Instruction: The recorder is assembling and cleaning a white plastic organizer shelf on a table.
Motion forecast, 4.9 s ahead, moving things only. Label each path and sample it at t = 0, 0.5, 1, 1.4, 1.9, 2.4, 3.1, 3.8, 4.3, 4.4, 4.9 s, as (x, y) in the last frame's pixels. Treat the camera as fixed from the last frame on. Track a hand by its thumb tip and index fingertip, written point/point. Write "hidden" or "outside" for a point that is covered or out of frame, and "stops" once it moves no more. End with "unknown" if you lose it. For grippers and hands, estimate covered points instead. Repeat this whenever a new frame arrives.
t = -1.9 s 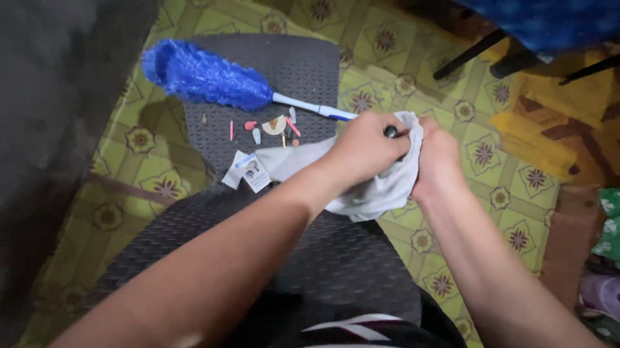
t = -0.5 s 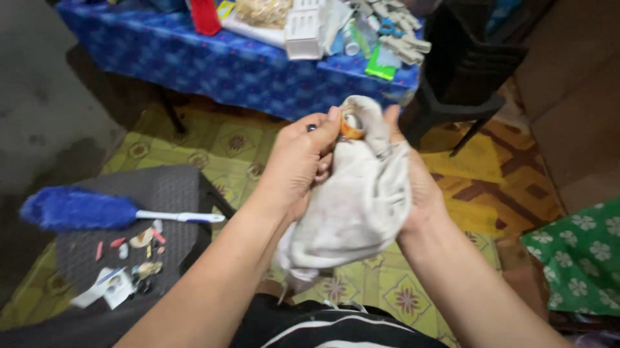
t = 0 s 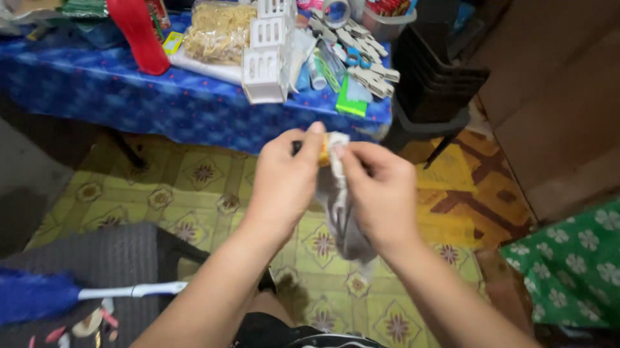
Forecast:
white cleaning cloth: (341, 208) (260, 106) (251, 61) (294, 98) (310, 82) (306, 80) (145, 159) (132, 304) (127, 305) (133, 292) (83, 266)
small orange and black trinkets: (318, 149) (256, 32) (256, 22) (255, 17) hidden hidden hidden hidden hidden hidden hidden
left hand: (324, 125)/(329, 149) (272, 13)/(267, 29) (260, 20)/(266, 35) (257, 0)/(253, 14) (264, 57)/(263, 60) (265, 18)/(267, 29) (151, 166)/(134, 165) outside outside (71, 326)/outside (48, 200)/(53, 208)
right hand: (333, 157)/(331, 162) (283, 35)/(280, 39) outside (301, 40)/(298, 53) (292, 37)/(292, 51) (268, 52)/(269, 72) (126, 153)/(119, 156) (113, 297)/(106, 295) (105, 298)/(103, 300) (113, 271)/(108, 277) (82, 205)/(79, 225)

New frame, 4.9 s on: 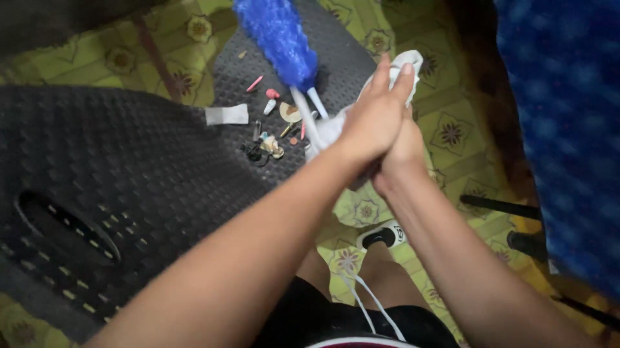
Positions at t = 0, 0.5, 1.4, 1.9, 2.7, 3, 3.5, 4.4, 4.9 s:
white cleaning cloth: (334, 130) (326, 154) (327, 196) (437, 157) outside outside outside outside outside
white paper slip: (227, 115) (227, 115) (253, 128) (369, 195) hidden hidden hidden hidden outside
left hand: (409, 69)/(383, 53) (400, 75)/(401, 55) (243, 120)/(236, 121) (540, 102)/(492, 76) outside outside outside outside outside
right hand: (407, 99)/(375, 97) (397, 83)/(374, 84) (342, 147)/(323, 157) (561, 137)/(479, 113) outside outside outside outside outside

